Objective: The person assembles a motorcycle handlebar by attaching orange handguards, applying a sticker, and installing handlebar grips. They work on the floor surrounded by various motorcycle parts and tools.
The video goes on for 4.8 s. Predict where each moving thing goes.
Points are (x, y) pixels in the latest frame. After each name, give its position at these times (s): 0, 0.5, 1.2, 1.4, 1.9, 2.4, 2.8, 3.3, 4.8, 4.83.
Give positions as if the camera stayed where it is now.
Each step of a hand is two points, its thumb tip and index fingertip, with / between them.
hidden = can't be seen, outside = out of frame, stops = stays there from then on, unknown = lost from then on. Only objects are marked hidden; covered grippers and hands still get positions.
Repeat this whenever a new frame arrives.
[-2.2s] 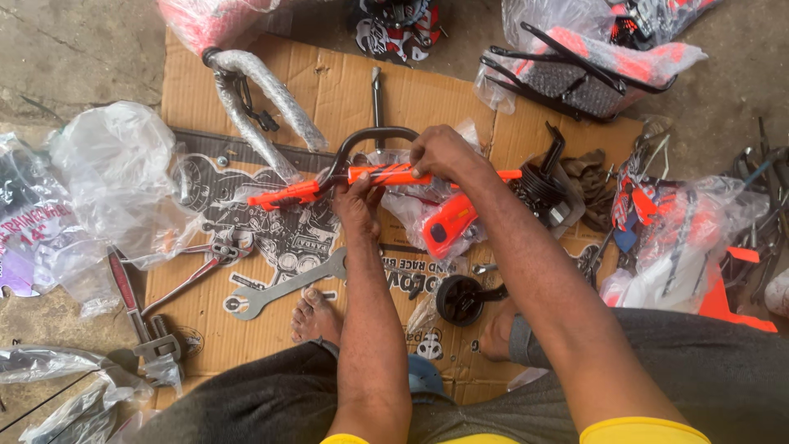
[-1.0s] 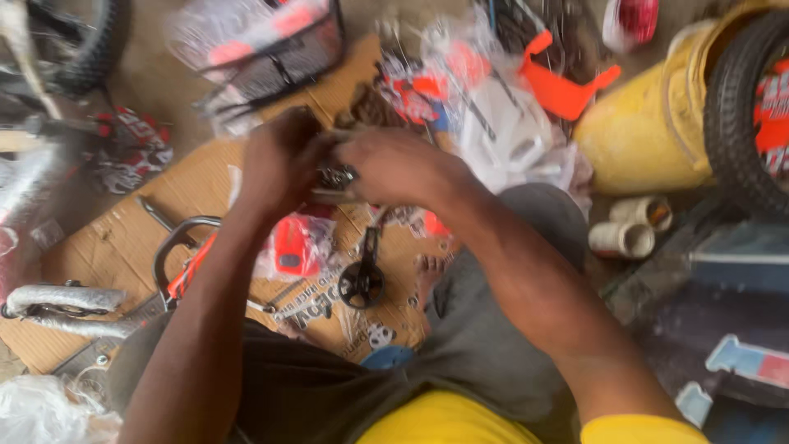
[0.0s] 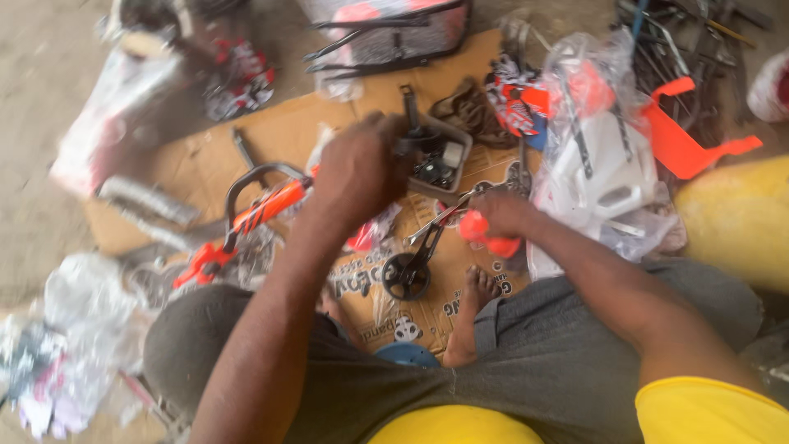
orange water bottle in clear bag: (488, 234) (346, 86) (172, 97) (121, 128) (101, 132) (72, 133) (115, 132) (70, 120) (141, 110) (136, 104)
left hand: (413, 160)/(402, 132) (379, 192)/(303, 71) (192, 101)/(200, 76) (139, 121)/(167, 95) (124, 113)/(135, 88) (57, 113)/(73, 84) (98, 114)/(126, 80) (130, 135)/(91, 78) (121, 115)/(123, 73) (115, 110)/(120, 72)
right hand: (486, 229)/(478, 206) (427, 133)/(428, 123) (298, 151)/(298, 136) (276, 164)/(279, 140) (268, 163)/(265, 171) (303, 287)/(288, 267) (264, 181)/(260, 153) (301, 153)/(298, 158) (273, 149)/(272, 127) (272, 147)/(272, 128)

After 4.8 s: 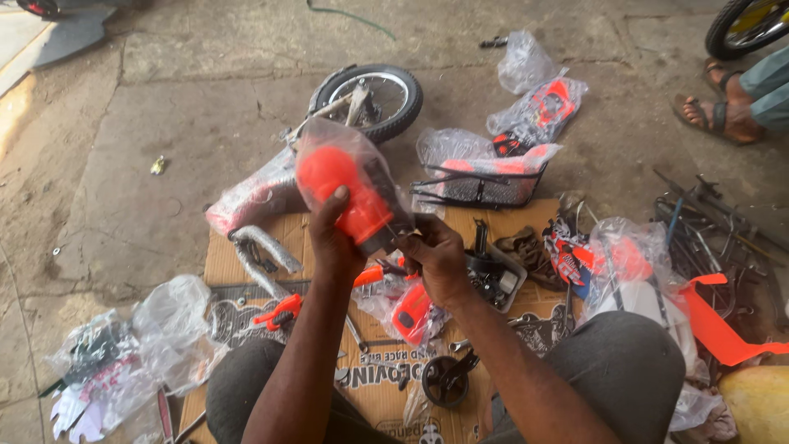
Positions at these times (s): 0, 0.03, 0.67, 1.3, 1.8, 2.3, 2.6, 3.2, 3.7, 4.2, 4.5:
black handlebar with orange grips and pad: (366, 275) (366, 275) (366, 275) (366, 275) (366, 275) (366, 275) (366, 275) (366, 275) (366, 275) (370, 267) (388, 277)
orange water bottle in clear bag: (349, 195) (347, 191) (442, 215) (545, 297) stops
black plastic bottle holder clip: (392, 210) (397, 216) (510, 173) (472, 214) (488, 214) (483, 190) (442, 204) (396, 208) (471, 230) (466, 238) (487, 209)
left hand: (341, 195)/(343, 173) (338, 191)/(341, 172) (457, 212)/(441, 204) (411, 322)/(390, 298) (393, 281)/(398, 285) (372, 221)/(387, 215) (448, 195)/(452, 185) (413, 222)/(387, 180) (344, 228)/(339, 234) (357, 263)/(352, 273) (363, 262)/(359, 273)
right hand: (403, 239)/(404, 225) (402, 238)/(403, 226) (485, 212)/(487, 223) (461, 232)/(463, 238) (508, 224)/(491, 230) (465, 233)/(467, 230) (435, 251)/(437, 249) (420, 244)/(423, 224) (469, 227)/(473, 216) (479, 228)/(485, 221) (517, 197)/(521, 200)

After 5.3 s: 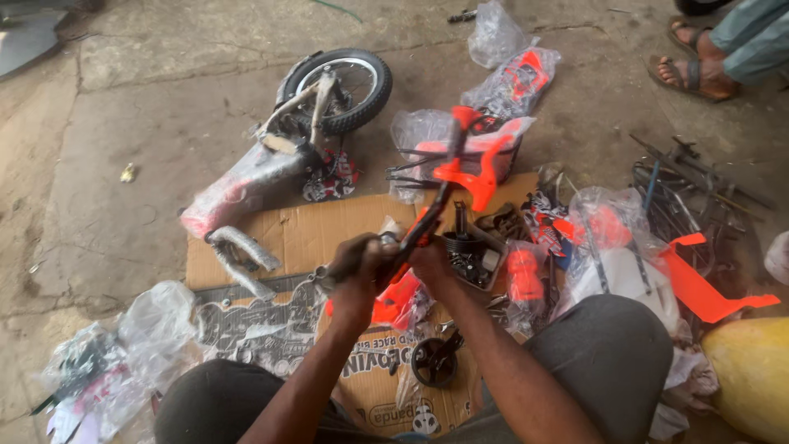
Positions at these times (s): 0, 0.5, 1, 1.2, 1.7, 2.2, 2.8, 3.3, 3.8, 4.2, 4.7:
black handlebar with orange grips and pad: (413, 237) (366, 209) (282, 177) (212, 162) (226, 194) (231, 189) (298, 207) (227, 193) (214, 199) (236, 200) (247, 190)
black plastic bottle holder clip: (425, 244) (410, 219) (482, 124) (445, 209) (409, 267) (377, 274) (380, 240) (406, 253) (394, 272) (386, 282) (386, 271)
left hand: (373, 243)/(372, 235) (419, 288)/(405, 238) (346, 199)/(334, 191) (308, 169)/(305, 172) (297, 196)/(298, 190) (308, 202)/(306, 197) (346, 213)/(358, 219) (297, 193)/(313, 198) (302, 193)/(307, 199) (310, 198)/(315, 204) (309, 193)/(314, 197)
right hand: (395, 244)/(404, 239) (406, 227)/(416, 213) (491, 157)/(490, 138) (438, 222)/(441, 187) (400, 273)/(401, 257) (386, 257)/(392, 257) (372, 246)/(379, 232) (420, 244)/(411, 240) (387, 281)/(397, 261) (395, 245)/(382, 247) (396, 252)/(382, 244)

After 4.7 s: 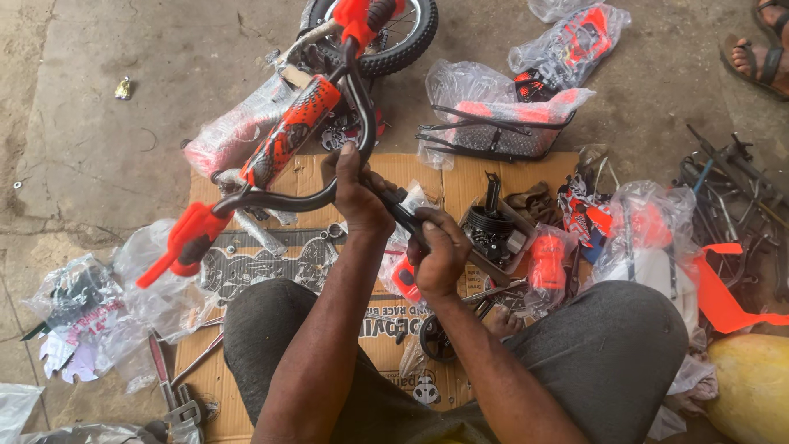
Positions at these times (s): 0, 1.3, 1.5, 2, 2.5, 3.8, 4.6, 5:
black handlebar with orange grips and pad: (304, 148) (297, 122) (324, 132) (290, 136) (296, 140) (290, 170) (324, 177) (332, 188)
black plastic bottle holder clip: (417, 244) (422, 241) (443, 234) (432, 228) hidden (401, 220) (421, 217) (418, 227)
left hand: (345, 146)/(347, 150) (352, 127)/(352, 137) (371, 131)/(378, 141) (345, 139)/(345, 148) (354, 153)/(349, 148) (380, 161)/(369, 172) (413, 168)/(380, 184) (411, 180)/(387, 202)
right hand: (431, 225)/(415, 214) (440, 208)/(415, 213) (468, 213)/(433, 215) (448, 198)/(417, 215) (395, 265)/(416, 264) (393, 242)/(415, 212) (434, 239)/(449, 227) (423, 245)/(443, 230)

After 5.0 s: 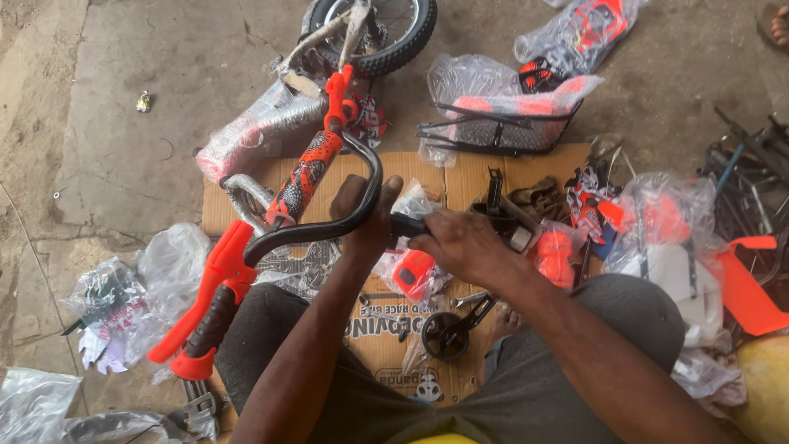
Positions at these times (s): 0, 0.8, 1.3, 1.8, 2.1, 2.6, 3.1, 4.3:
black handlebar with orange grips and pad: (318, 191) (227, 211) (232, 210) (241, 208) (270, 204) (279, 202) (281, 198) (281, 191)
black plastic bottle holder clip: (407, 227) (330, 217) (309, 213) (322, 212) (356, 207) (356, 202) (360, 199) (358, 226)
small steel wrench: hidden (366, 306) (392, 264) (414, 229) (390, 252) (343, 248) (343, 222) (394, 304)
left hand: (397, 180)/(374, 203) (299, 164)/(308, 182) (279, 175)/(314, 190) (264, 156)/(310, 158) (309, 150)/(342, 154) (321, 159)/(350, 152) (313, 156)/(344, 149) (345, 167)/(350, 172)
right hand: (412, 245)/(433, 229) (422, 173)/(423, 176) (358, 283)/(360, 271) (448, 226)/(453, 226) (472, 251)/(470, 222) (403, 240)/(393, 237) (395, 244)/(391, 248) (406, 260)/(404, 263)

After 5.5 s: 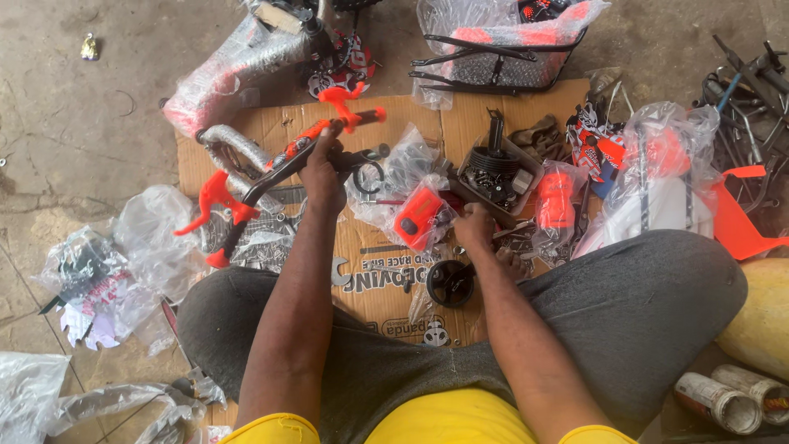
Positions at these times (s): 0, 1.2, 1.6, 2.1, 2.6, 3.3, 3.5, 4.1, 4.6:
black handlebar with orange grips and pad: (300, 154) (313, 182) stops
black plastic bottle holder clip: (362, 170) (341, 219) (341, 219) (341, 219) (341, 219) (341, 219) (341, 219) (341, 219) hidden
flat orange plastic part in clear bag: (419, 216) (414, 144) (419, 151) (429, 161) (410, 158) (447, 144) (465, 147) (589, 151) (585, 167)
small clear hardware packet: hidden hidden hidden hidden hidden hidden hidden (440, 170) (420, 167)
left hand: (329, 133)/(336, 136) (427, 176)/(420, 158) (432, 191)/(420, 178) (449, 217)/(438, 213) (427, 202)/(423, 188) (427, 176)/(424, 165) (435, 177)/(434, 170) (435, 163)/(437, 156) (409, 175)/(404, 150)
right hand: (450, 217)/(464, 202) (438, 153)/(435, 153) (441, 154)/(442, 157) (468, 136)/(468, 135) (445, 154)/(441, 154) (468, 160)/(468, 160) (480, 159)/(480, 157) (613, 169)/(608, 169) (440, 168)/(439, 172)

